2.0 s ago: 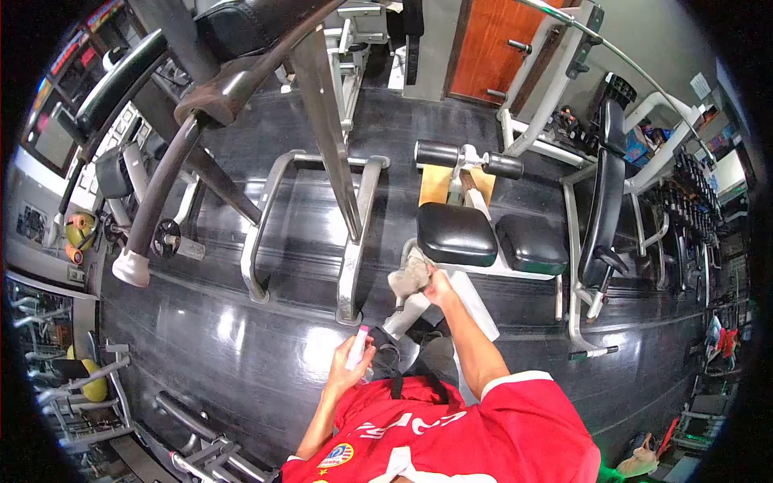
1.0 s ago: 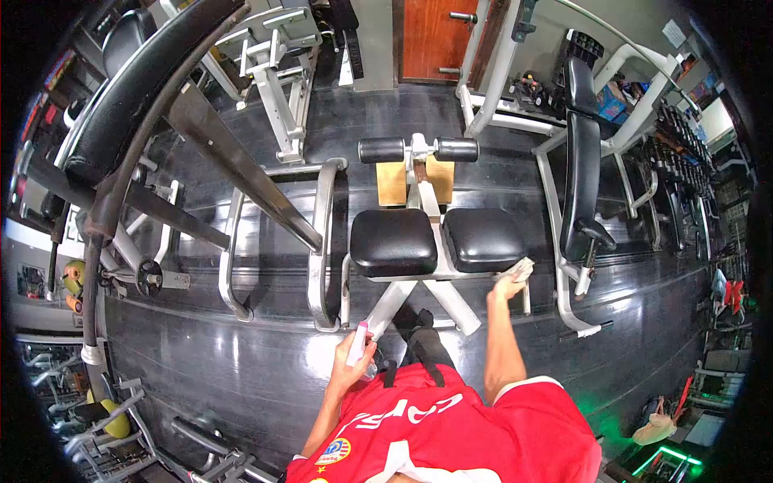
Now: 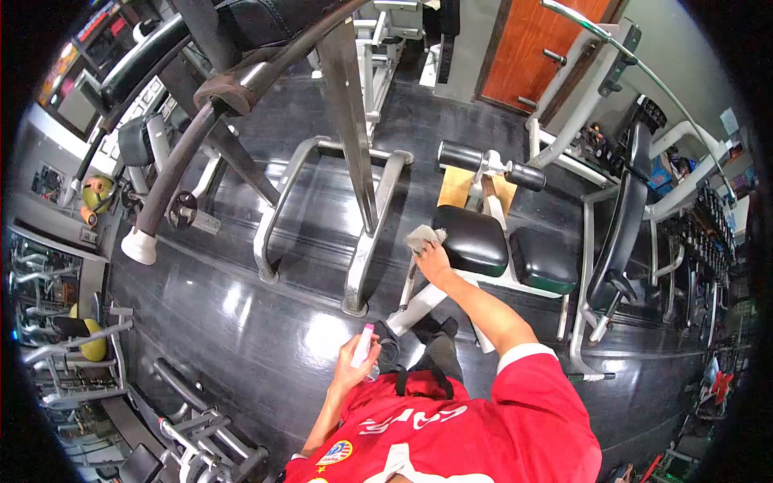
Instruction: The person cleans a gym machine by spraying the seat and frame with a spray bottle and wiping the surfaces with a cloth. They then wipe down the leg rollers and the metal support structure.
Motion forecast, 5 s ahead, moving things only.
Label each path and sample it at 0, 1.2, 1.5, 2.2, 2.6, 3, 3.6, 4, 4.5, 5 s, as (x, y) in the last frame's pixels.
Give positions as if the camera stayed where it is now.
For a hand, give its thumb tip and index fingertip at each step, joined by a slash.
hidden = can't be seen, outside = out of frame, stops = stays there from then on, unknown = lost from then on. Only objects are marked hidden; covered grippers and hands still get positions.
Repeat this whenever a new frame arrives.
beige cleaning cloth: (423, 238) (536, 226) (501, 227) (498, 276) (525, 252) (495, 214) (498, 273) (426, 290) (489, 296) (550, 307)
spray bottle with pink nozzle: (364, 350) (416, 319) (449, 312) (470, 295) (477, 298) (475, 309) (462, 301) (443, 309) (460, 302) (488, 294)
left hand: (378, 349)/(376, 341) (431, 320)/(429, 311) (464, 310)/(460, 303) (484, 292)/(477, 284) (491, 299)/(482, 284) (489, 308)/(481, 295) (478, 295)/(468, 285) (454, 298)/(445, 287) (474, 296)/(465, 285) (501, 293)/(495, 280)
right hand: (424, 264)/(425, 260) (547, 223)/(544, 216) (501, 223)/(506, 215) (504, 275)/(501, 267) (537, 245)/(534, 236) (498, 220)/(505, 214) (505, 274)/(505, 267) (436, 278)/(427, 279) (500, 287)/(489, 284) (563, 305)/(558, 299)

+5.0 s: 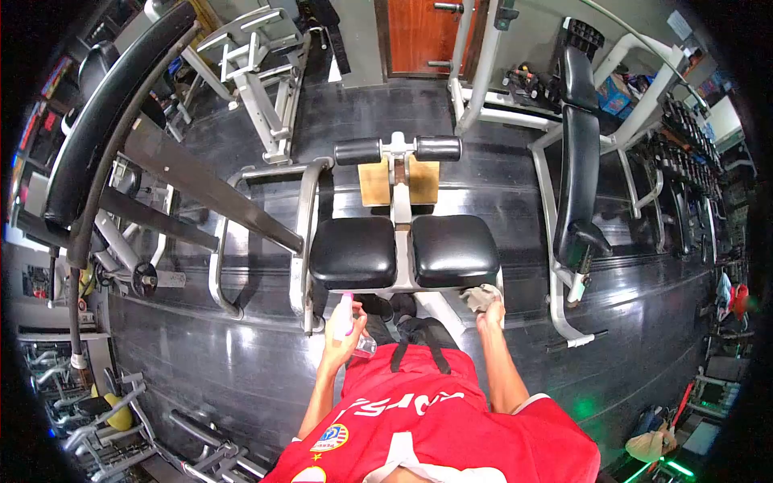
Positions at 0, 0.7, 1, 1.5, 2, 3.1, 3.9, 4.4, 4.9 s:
beige cleaning cloth: (481, 297) (410, 271) (474, 250) (456, 230) (407, 224) (404, 251) (404, 245) (407, 265) (406, 231)
spray bottle with pink nozzle: (349, 322) (364, 313) (384, 315) (386, 311) (377, 317) (367, 307) (365, 318) (363, 317) (362, 327)
left hand: (364, 319)/(358, 304) (381, 307)/(378, 295) (403, 299)/(397, 301) (401, 293)/(396, 298) (393, 302)/(390, 304) (382, 296)/(380, 294) (379, 305)/(377, 303) (377, 305)/(374, 304) (376, 316)/(373, 314)
right hand: (496, 292)/(489, 284) (429, 267)/(423, 258) (492, 252)/(490, 241) (466, 227)/(465, 223) (401, 241)/(403, 238) (411, 235)/(415, 233) (409, 268)/(406, 256) (412, 268)/(409, 259) (406, 242)/(407, 241)

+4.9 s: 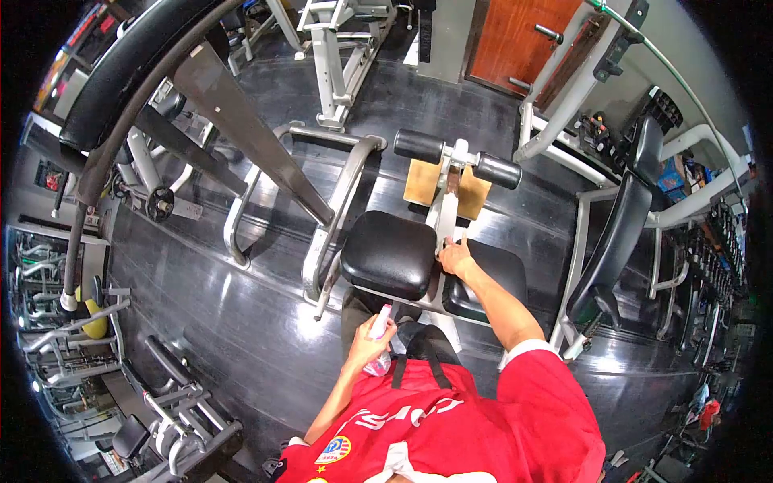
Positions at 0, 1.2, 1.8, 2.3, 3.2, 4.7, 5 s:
beige cleaning cloth: (446, 246) (469, 321) (498, 387) (513, 363) (544, 316) (506, 253) (444, 259)
spray bottle with pink nozzle: (378, 334) (389, 339) (382, 378) (409, 366) (447, 339) (450, 324) (446, 318)
left hand: (395, 328)/(393, 324) (408, 339)/(405, 326) (401, 378)/(401, 366) (429, 366)/(427, 355) (470, 332)/(458, 329) (472, 318)/(463, 318) (466, 310)/(459, 309)
right hand: (443, 258)/(443, 256) (482, 323)/(480, 307) (518, 398)/(511, 371) (529, 362)/(527, 341) (559, 311)/(552, 297) (512, 260)/(511, 248) (453, 261)/(440, 252)

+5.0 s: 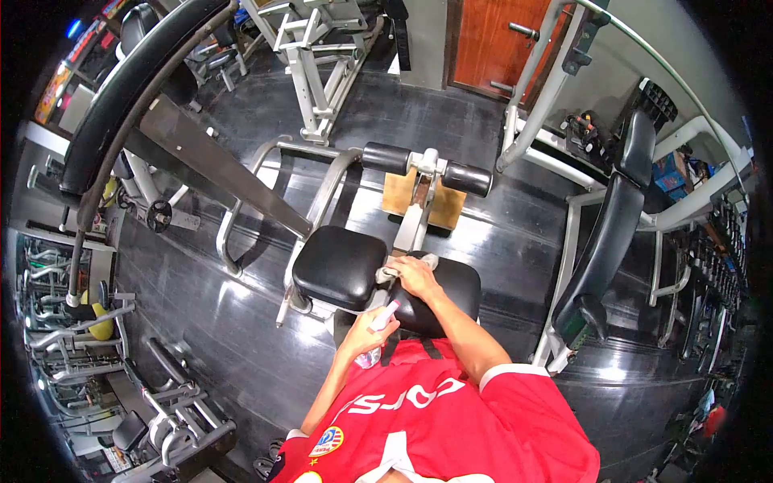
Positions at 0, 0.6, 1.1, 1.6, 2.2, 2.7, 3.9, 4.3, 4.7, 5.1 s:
beige cleaning cloth: (393, 272) (404, 251) (475, 270) (396, 255) (471, 260) (489, 309) (390, 329) (417, 335) (376, 311) (396, 273)
spray bottle with pink nozzle: (377, 330) (367, 329) (369, 336) (354, 348) (353, 353) (366, 350) (340, 365) (335, 366) (327, 368) (326, 377)
left hand: (397, 324)/(392, 322) (386, 322)/(383, 321) (388, 329)/(385, 328) (371, 342)/(368, 343) (372, 350)/(369, 347) (385, 352)/(383, 346) (356, 361)/(353, 355) (349, 360)/(346, 354) (341, 361)/(337, 356) (339, 369)/(336, 365)
right hand: (402, 273)/(389, 265) (413, 257)/(406, 246) (464, 260)/(466, 259) (396, 254)/(393, 261) (471, 262)/(466, 266) (483, 314)/(488, 310) (399, 322)/(392, 320) (423, 346)/(411, 338) (380, 313)/(380, 308) (393, 260)/(395, 257)

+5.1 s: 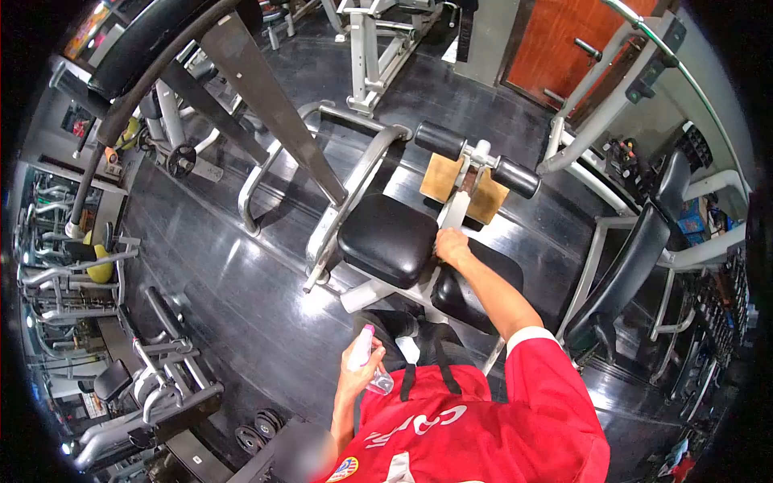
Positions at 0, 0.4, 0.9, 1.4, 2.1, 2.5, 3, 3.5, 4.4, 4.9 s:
beige cleaning cloth: (444, 256) (461, 228) (522, 268) (458, 243) (464, 247) (454, 252) (474, 314) (515, 303) (510, 287) (488, 292)
spray bottle with pink nozzle: (366, 356) (379, 358) (419, 343) (423, 337) (410, 335) (405, 334) (396, 333) (392, 336) (410, 335) (410, 338)
left hand: (382, 349)/(379, 344) (396, 353)/(392, 348) (440, 342)/(435, 337) (442, 338)/(438, 331) (429, 334)/(426, 328) (424, 333)/(421, 328) (414, 329)/(410, 324) (411, 332)/(407, 327) (430, 332)/(427, 328) (429, 335)/(425, 329)
right hand: (441, 242)/(442, 240) (469, 232)/(466, 224) (524, 275)/(528, 263) (465, 249)/(456, 240) (477, 256)/(469, 243) (458, 260)/(448, 254) (474, 330)/(465, 316) (518, 320)/(515, 300) (520, 298)/(510, 286) (502, 304)/(487, 295)

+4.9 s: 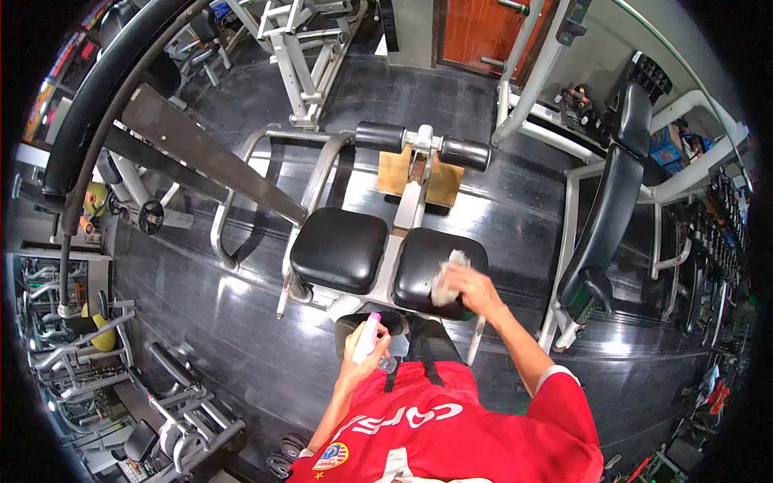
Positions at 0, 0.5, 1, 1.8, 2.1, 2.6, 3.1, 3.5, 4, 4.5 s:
beige cleaning cloth: (448, 279) (431, 273) (418, 254) (420, 272) (471, 252) (468, 292) (459, 300) (472, 298) (459, 234) (415, 227)
right hand: (466, 287)/(447, 282) (448, 284)/(429, 278) (431, 263)/(417, 259) (434, 281)/(417, 275) (483, 262)/(473, 251) (477, 307)/(460, 295) (469, 311)/(456, 304) (482, 313)/(475, 295) (463, 238)/(454, 228) (421, 231)/(421, 235)

